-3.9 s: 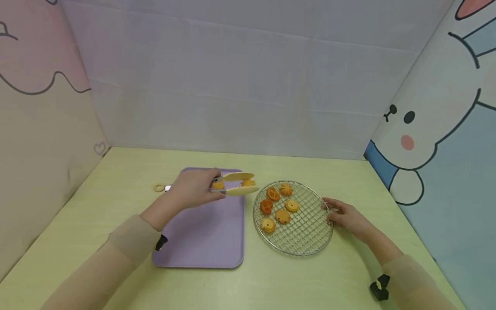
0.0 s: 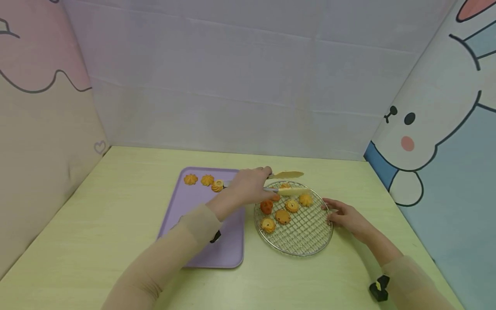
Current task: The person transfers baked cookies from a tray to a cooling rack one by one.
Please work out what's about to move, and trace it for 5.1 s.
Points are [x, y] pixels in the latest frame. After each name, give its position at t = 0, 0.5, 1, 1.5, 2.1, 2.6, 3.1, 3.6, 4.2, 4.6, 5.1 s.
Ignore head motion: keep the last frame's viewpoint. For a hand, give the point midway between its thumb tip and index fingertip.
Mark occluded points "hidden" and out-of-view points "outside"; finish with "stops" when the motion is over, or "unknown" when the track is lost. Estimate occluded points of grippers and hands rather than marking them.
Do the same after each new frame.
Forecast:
yellow-tipped metal tongs: [265, 183] [254, 180] [236, 178] [217, 177] [195, 182] [188, 190] stops
left hand: [274, 186] [260, 182] [245, 182] [223, 179] [203, 182] [196, 189] stops

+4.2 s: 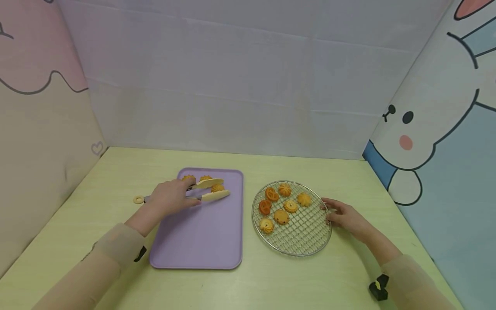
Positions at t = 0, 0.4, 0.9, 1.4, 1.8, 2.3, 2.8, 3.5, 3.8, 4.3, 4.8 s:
yellow-tipped metal tongs: [188, 193] [187, 193] [187, 192] [186, 192] [186, 193] [188, 191] [194, 191] [208, 196] [217, 200] [234, 211] [249, 225]
golden swirl cookie: [218, 188] [218, 187] [218, 186] [217, 185] [216, 185] [219, 183] [226, 182] [240, 187] [249, 193] [266, 204] [281, 222]
left hand: [196, 193] [196, 193] [195, 193] [195, 193] [195, 194] [198, 194] [205, 192] [218, 198] [226, 203] [242, 212] [256, 226]

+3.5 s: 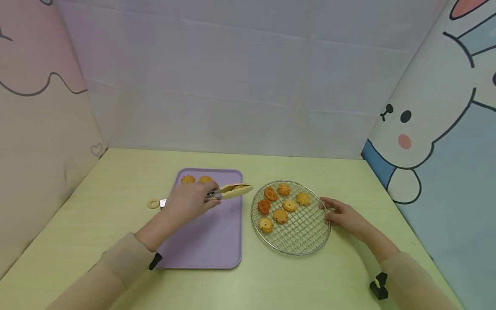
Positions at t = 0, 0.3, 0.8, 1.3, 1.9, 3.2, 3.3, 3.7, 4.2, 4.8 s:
yellow-tipped metal tongs: [207, 196] [216, 200] [233, 210] [248, 225] [258, 227] [244, 220] [240, 217] [221, 209] [201, 199] [185, 187]
golden swirl cookie: [239, 187] [247, 193] [265, 204] [279, 221] [286, 229] [282, 239] stops
left hand: [217, 198] [225, 203] [241, 212] [255, 225] [263, 231] [254, 224] [249, 221] [230, 212] [210, 203] [195, 188]

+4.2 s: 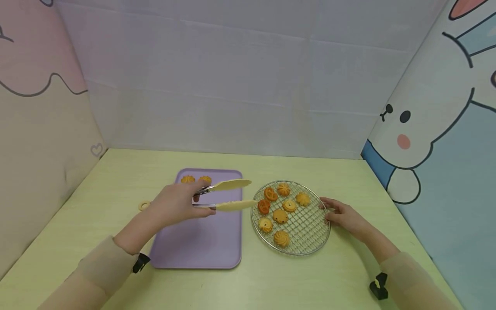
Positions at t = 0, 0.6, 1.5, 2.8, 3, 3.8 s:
yellow-tipped metal tongs: [201, 199] [185, 187] [174, 181] [174, 183] [173, 182] [174, 177]
golden swirl cookie: [205, 180] [205, 180] [205, 180] [205, 178] [204, 176] [207, 170]
left hand: [210, 203] [195, 188] [182, 182] [181, 183] [180, 182] [185, 178]

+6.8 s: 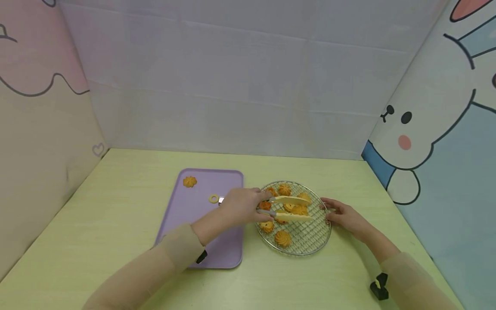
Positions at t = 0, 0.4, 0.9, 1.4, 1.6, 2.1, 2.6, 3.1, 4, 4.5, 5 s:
yellow-tipped metal tongs: [267, 207] [270, 215] [272, 220] [272, 219] [269, 218] [258, 208] [243, 196] [220, 188] [181, 181] [162, 180] [156, 184]
golden swirl cookie: [300, 211] [301, 222] [302, 228] [301, 232] stops
left hand: [271, 209] [275, 217] [277, 223] [277, 222] [275, 220] [265, 210] [250, 201] [230, 191] [188, 184] [171, 182] [165, 185]

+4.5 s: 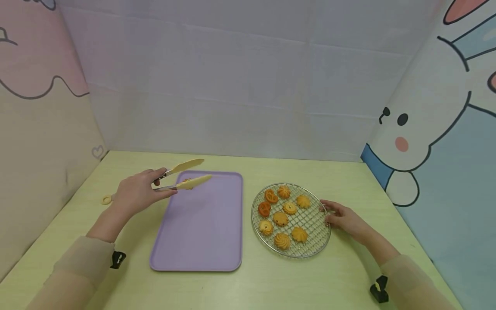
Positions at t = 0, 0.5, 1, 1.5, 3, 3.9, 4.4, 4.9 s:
yellow-tipped metal tongs: [161, 183] [155, 186] [155, 187] [156, 187] [161, 185] [179, 179] [198, 176] [228, 182]
golden swirl cookie: [188, 181] [188, 181] [188, 181] [190, 182] [198, 176] [218, 170] [239, 168] [269, 174]
left hand: [170, 185] [164, 188] [164, 188] [165, 188] [173, 185] [189, 180] [208, 181] [236, 185]

